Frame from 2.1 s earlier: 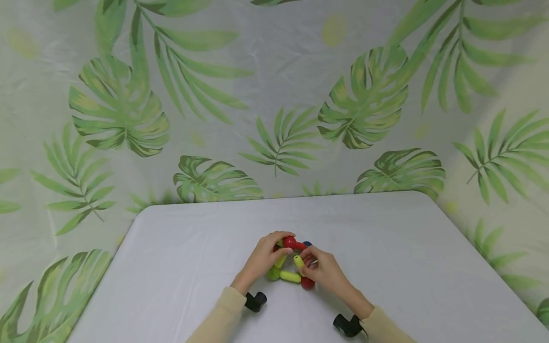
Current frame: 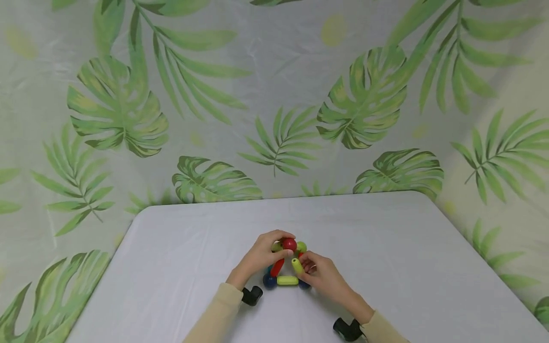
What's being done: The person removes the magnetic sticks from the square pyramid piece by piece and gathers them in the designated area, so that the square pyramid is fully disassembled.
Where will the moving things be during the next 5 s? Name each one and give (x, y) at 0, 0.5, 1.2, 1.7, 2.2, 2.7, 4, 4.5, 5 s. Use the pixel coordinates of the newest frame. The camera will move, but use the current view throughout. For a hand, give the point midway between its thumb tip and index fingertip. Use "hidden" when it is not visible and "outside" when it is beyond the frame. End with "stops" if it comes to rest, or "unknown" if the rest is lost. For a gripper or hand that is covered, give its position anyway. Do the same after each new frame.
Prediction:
red magnetic ball: (289, 245) (294, 250) (264, 222) (271, 217) (276, 226) stops
yellow magnetic stick: (277, 247) (279, 249) (279, 249) (279, 249) (279, 249) (280, 245) (234, 225) stops
red magnetic stick: (277, 267) (279, 270) (279, 270) (279, 270) (279, 270) (279, 270) (281, 269) (257, 245) (233, 231)
left hand: (298, 243) (301, 248) (271, 220) (277, 216) (275, 223) (285, 244) (287, 263) (264, 243) (235, 230)
right hand: (302, 266) (302, 252) (305, 250) stops

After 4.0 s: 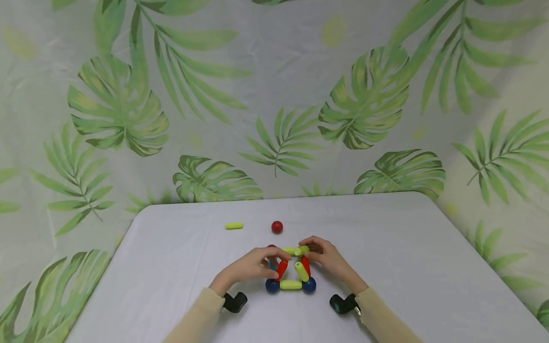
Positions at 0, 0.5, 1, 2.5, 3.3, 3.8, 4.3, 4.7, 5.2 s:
red magnetic stick: (281, 270) (257, 245) (233, 231) stops
yellow magnetic stick: (298, 252) (298, 252) (298, 252) (256, 238) (233, 234) stops
yellow magnetic stick: (302, 272) (302, 272) (302, 272) (302, 272) (302, 272) (299, 274) (249, 247) (232, 241) (233, 240)
left hand: (287, 264) (265, 243) (235, 230) (257, 237) (267, 243) (300, 270) (251, 246) (232, 240) (275, 253)

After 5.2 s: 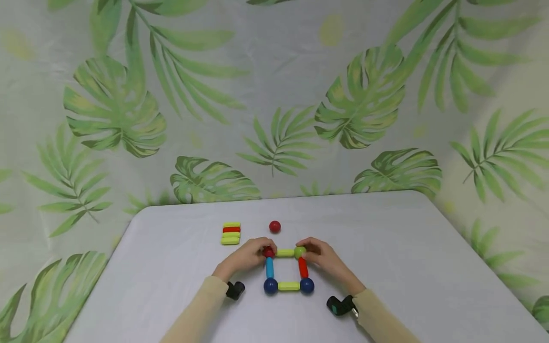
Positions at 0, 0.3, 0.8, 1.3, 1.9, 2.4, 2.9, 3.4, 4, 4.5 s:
red magnetic ball: (269, 252) (266, 252) (266, 212) (273, 216) stops
yellow magnetic stick: (285, 252) (285, 252) (285, 252) (285, 252) (285, 252) (272, 248) (231, 246) stops
light blue magnetic stick: (269, 268) (269, 268) (269, 268) (269, 268) (269, 268) (269, 268) (269, 268) (272, 269) (269, 266) (229, 253)
left hand: (273, 253) (275, 252) (271, 211) (277, 211) (289, 250) (275, 246) (234, 245) (274, 262) (272, 260) (230, 252)

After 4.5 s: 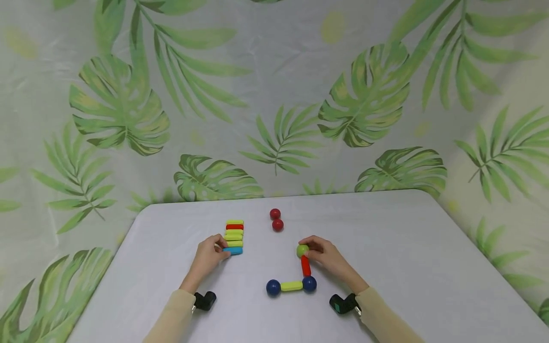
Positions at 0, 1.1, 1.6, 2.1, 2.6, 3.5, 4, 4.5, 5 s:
green magnetic ball: (303, 251) (303, 251) (303, 251) (303, 251) (303, 251) (302, 251) (314, 265) stops
dark blue magnetic ball: (273, 288) (271, 260) (265, 219) stops
dark blue magnetic ball: (309, 284) (309, 284) (309, 284) (309, 284) (309, 284) (309, 284) (281, 273) (277, 258) (267, 233)
yellow magnetic stick: (291, 286) (291, 286) (291, 286) (291, 286) (294, 287) (235, 256) stops
left hand: (233, 249) (281, 259) (271, 217) (276, 224) (299, 285) (237, 256) (282, 269) (285, 258) (274, 231)
right hand: (304, 247) (305, 247) (305, 247) (305, 248) (305, 247) (305, 247) (313, 259) (314, 264) (315, 264)

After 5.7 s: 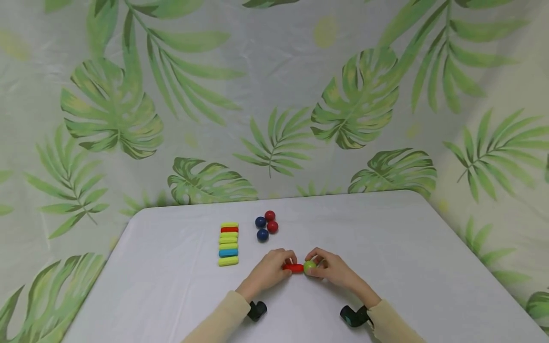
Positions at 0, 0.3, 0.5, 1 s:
green magnetic ball: (310, 268) (308, 268) (305, 264) (285, 240)
red magnetic stick: (293, 269) (285, 265) (273, 265) (229, 266)
left hand: (297, 266) (290, 263) (276, 263) (232, 265)
right hand: (309, 263) (309, 264) (305, 259) (286, 237)

